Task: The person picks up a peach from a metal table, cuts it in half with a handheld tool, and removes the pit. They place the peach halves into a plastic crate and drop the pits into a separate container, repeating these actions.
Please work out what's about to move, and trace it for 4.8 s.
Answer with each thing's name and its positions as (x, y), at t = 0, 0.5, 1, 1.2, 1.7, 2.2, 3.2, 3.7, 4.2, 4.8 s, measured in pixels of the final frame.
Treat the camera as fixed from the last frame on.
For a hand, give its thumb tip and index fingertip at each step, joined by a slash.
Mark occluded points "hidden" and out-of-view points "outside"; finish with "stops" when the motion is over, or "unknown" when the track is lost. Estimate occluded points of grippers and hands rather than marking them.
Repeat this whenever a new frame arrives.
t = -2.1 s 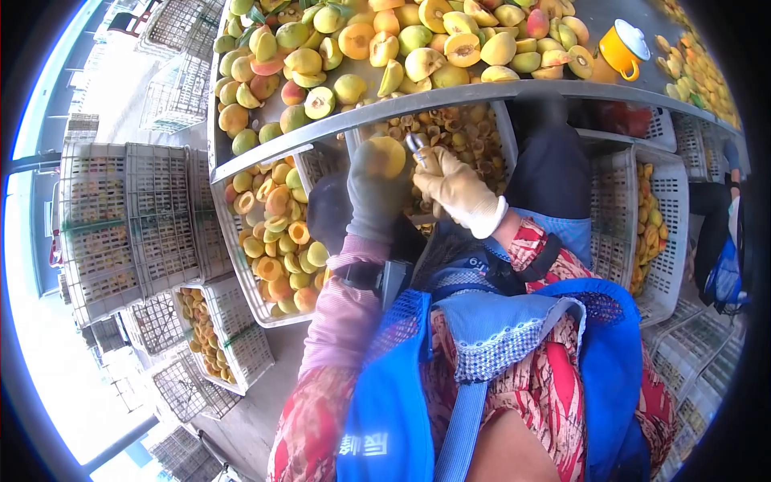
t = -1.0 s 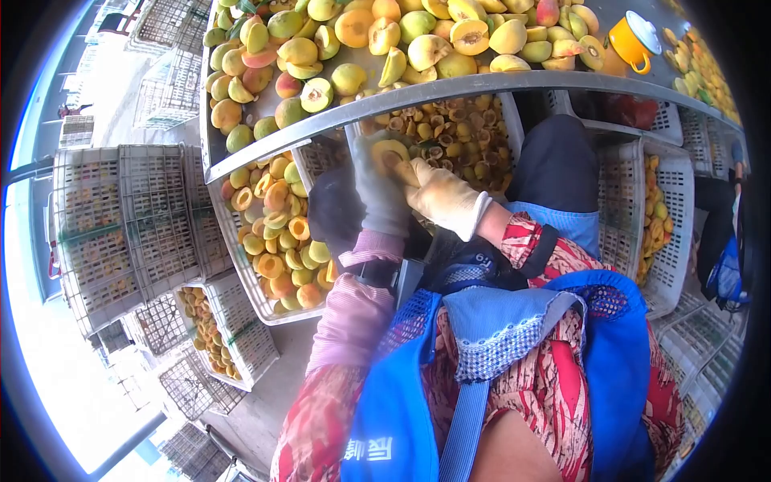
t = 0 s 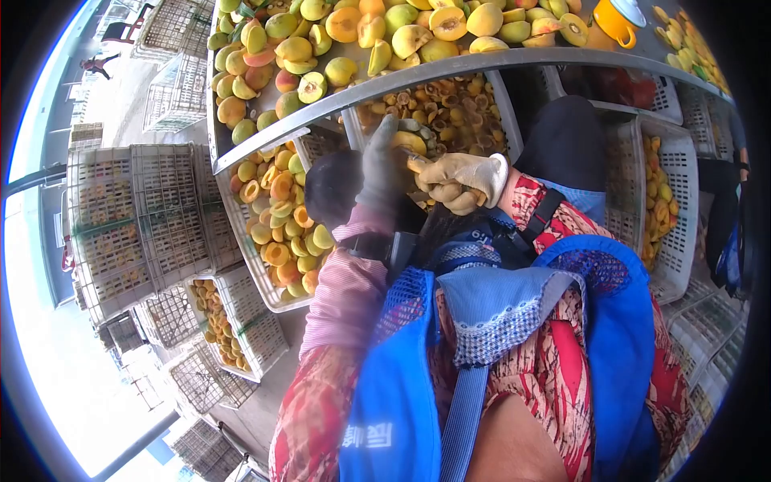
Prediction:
metal pitting tool: (417, 163) (462, 152) (432, 133) (429, 136) (445, 113) (404, 151) (415, 169) (418, 170) (419, 162) (442, 149)
yellow peach half: (407, 145) (436, 118) hidden hidden hidden hidden hidden hidden hidden hidden
yellow-green peach half: (379, 58) (379, 58) (379, 58) (380, 51) (422, 127) (379, 148) (399, 157) (407, 152) (407, 148) (285, 178)
left hand: (389, 119)/(412, 125) (422, 96)/(433, 91) (293, 92)/(273, 91) (390, 59)/(366, 54) (415, 147)/(414, 107) (349, 136)/(372, 126) (373, 123)/(401, 130) (384, 121)/(410, 129) (378, 127)/(399, 124) (277, 156)/(271, 148)
right hand: (423, 177)/(442, 187) (479, 151)/(479, 176) (431, 148)/(431, 152) (428, 150)/(431, 152) (439, 111)/(426, 126) (401, 168)/(410, 155) (413, 183)/(417, 180) (412, 178)/(425, 186) (426, 171)/(430, 165) (442, 165)/(440, 151)

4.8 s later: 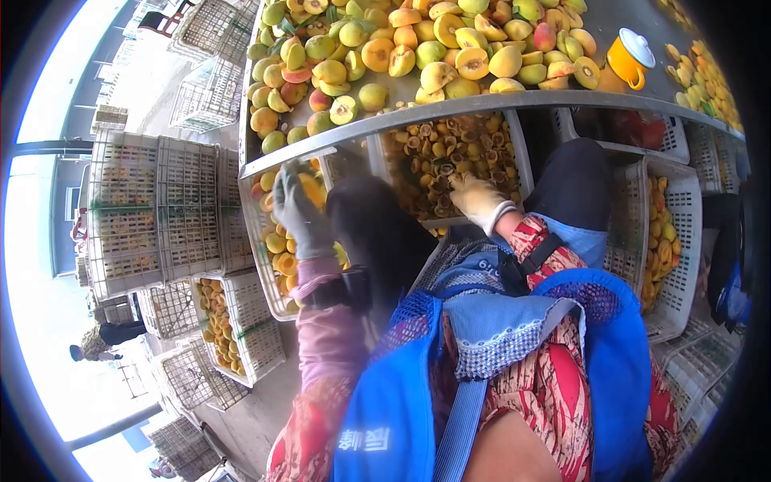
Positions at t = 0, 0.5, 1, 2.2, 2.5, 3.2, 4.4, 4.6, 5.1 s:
metal pitting tool: (457, 181) (432, 178) (459, 116) (426, 187) (427, 183) (434, 188) (460, 177) (453, 164) (451, 201)
orange peach half: (377, 54) (381, 49) (414, 123) (414, 174) (416, 170) (429, 173) (444, 148) (326, 164) hidden
left hand: (307, 169)/(301, 161) (386, 55)/(364, 36) (409, 124)/(412, 94) (390, 157)/(404, 150) (406, 161)/(400, 147) (422, 174)/(425, 155) (409, 125)/(434, 123) (301, 146)/(314, 137) (374, 61)/(356, 43)
right hand: (456, 196)/(455, 183) (439, 196)/(445, 183) (443, 142)/(442, 133) (422, 201)/(430, 190) (424, 200)/(431, 189) (433, 203)/(437, 211) (477, 181)/(472, 204) (456, 186)/(452, 198) (456, 216)/(449, 206)

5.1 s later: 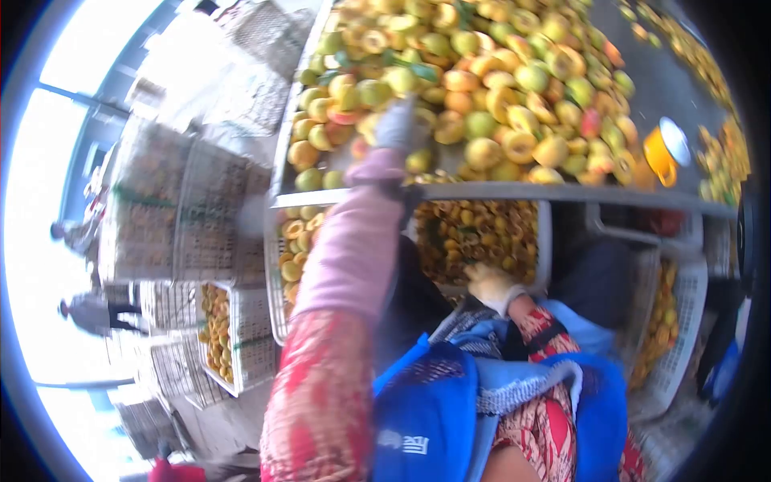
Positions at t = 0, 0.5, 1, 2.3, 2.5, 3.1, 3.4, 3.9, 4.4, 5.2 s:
metal pitting tool: (471, 271) (486, 216) (495, 218) (453, 248) (452, 252) (450, 254) (461, 265) (465, 271) (466, 275) (471, 277)
green peach half: (425, 133) (429, 140) (463, 248) (443, 233) (441, 237) (442, 239) (455, 247) (462, 255) (463, 257) (469, 260)
left hand: (425, 122)/(411, 100) (440, 150)/(427, 133) (458, 234)/(463, 226) (443, 227)/(442, 211) (435, 226)/(438, 218) (442, 231)/(444, 220) (452, 228)/(464, 231) (459, 232)/(472, 241) (457, 235)/(471, 243) (465, 236)/(479, 247)
right hand: (472, 286)/(468, 275) (481, 234)/(479, 222) (482, 220)/(482, 220) (447, 261)/(456, 256) (444, 264)/(450, 258) (444, 266)/(449, 259) (454, 267)/(457, 280) (461, 287)/(463, 296) (463, 292)/(468, 299) (469, 297)/(482, 299)

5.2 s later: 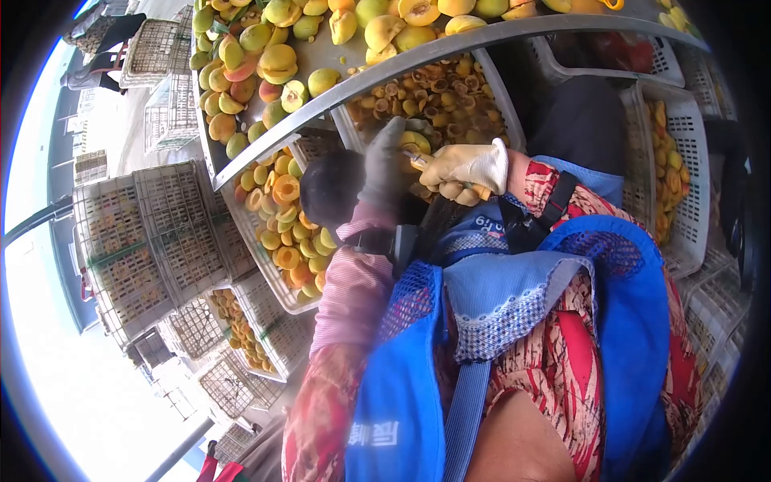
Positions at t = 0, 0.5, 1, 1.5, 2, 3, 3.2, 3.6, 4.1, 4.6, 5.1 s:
metal pitting tool: (419, 160) (434, 144) (445, 143) (436, 145) (391, 131) (391, 151) (401, 156) (403, 156) (432, 151) (449, 135) (414, 133)
green peach half: (414, 145) (423, 121) (295, 153) hidden hidden hidden hidden hidden hidden hidden hidden
golden peach half: (278, 59) (278, 59) (278, 59) (291, 80) (311, 113) (379, 138) (390, 138) (396, 135) (427, 128) (377, 111) hidden
left hand: (395, 120)/(418, 126) (403, 96)/(428, 101) (280, 136)/(278, 127) (290, 59)/(272, 43) (272, 106)/(305, 87) (355, 127)/(367, 119) (364, 123)/(377, 119) (378, 118)/(397, 119) (410, 99)/(435, 112) (356, 97)/(358, 84) (304, 58)/(281, 50)
right hand: (427, 183)/(442, 179) (435, 146)/(470, 159) (445, 157)/(438, 143) (441, 164)/(443, 158) (392, 147)/(392, 143) (388, 167)/(392, 159) (398, 172)/(400, 165) (410, 172)/(421, 177) (435, 153)/(461, 168) (457, 136)/(459, 159) (411, 153)/(420, 161)

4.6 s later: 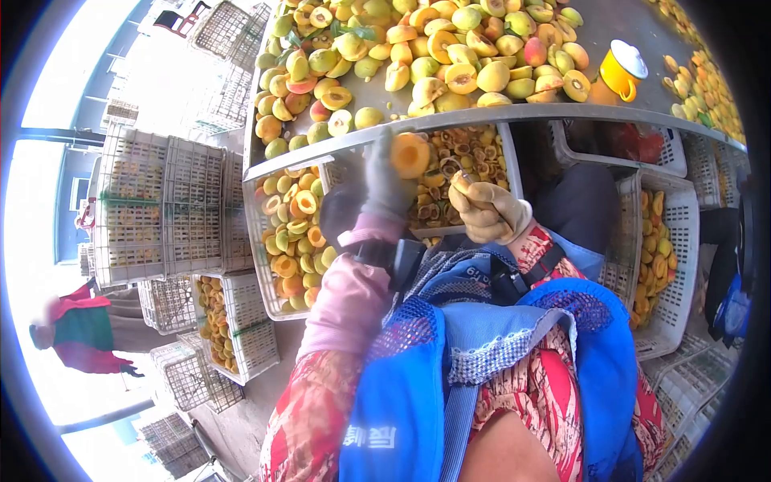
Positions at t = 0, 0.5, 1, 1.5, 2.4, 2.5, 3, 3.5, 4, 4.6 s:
metal pitting tool: (461, 186) (433, 182) (437, 148) (415, 167) (416, 192) stops
yellow-orange peach half: (396, 76) (396, 76) (397, 82) (394, 173) (404, 178) (404, 177) (406, 177) (404, 181) (404, 171) (412, 178)
left hand: (396, 139)/(399, 129) (363, 94)/(345, 80) (403, 86)/(390, 82) (398, 164)/(398, 154) (405, 174)/(402, 165) (407, 174)/(402, 166) (405, 170)/(402, 160) (393, 167)/(404, 163) (407, 171)/(403, 155) (401, 163)/(410, 159)
right hand: (468, 187)/(464, 206) (427, 197)/(432, 207) (425, 162)/(423, 158) (411, 181)/(420, 175) (409, 204)/(420, 194) (409, 206)/(420, 196) (411, 207)/(420, 199) (415, 206)/(419, 199) (412, 204)/(416, 200) (413, 205)/(413, 212)

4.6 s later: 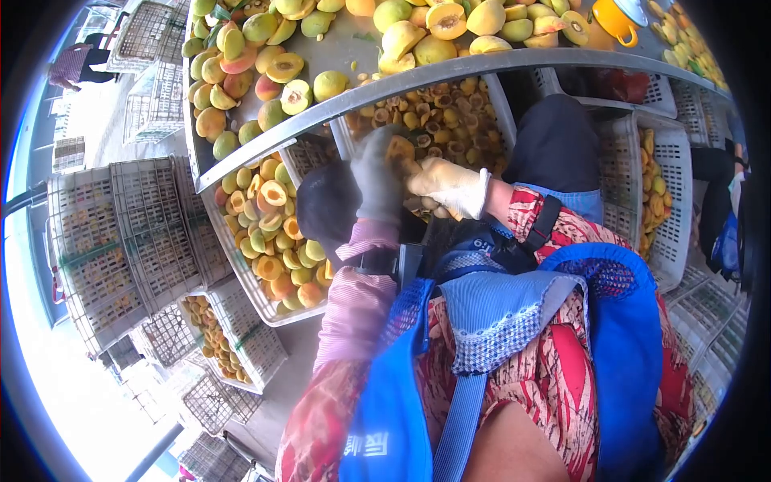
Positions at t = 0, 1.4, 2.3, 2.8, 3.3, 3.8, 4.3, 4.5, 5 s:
metal pitting tool: (410, 167) (429, 141) hidden hidden hidden hidden hidden hidden hidden
yellow-orange peach half: (399, 149) (382, 154) hidden hidden hidden hidden hidden hidden hidden
left hand: (382, 134)/(392, 126) (396, 138)/(350, 110) (322, 279)/(305, 270) (301, 265)/(294, 261) (291, 205)/(287, 197) (260, 281)/(245, 287) (287, 300)/(268, 292) (264, 281)/(251, 274) (265, 240)/(249, 243)
right hand: (408, 184)/(410, 193) (426, 165)/(431, 155) (451, 174)/(442, 158) (453, 196)/(453, 187) (449, 197)/(450, 191) (461, 187)/(456, 181) (437, 188)/(444, 183) stops

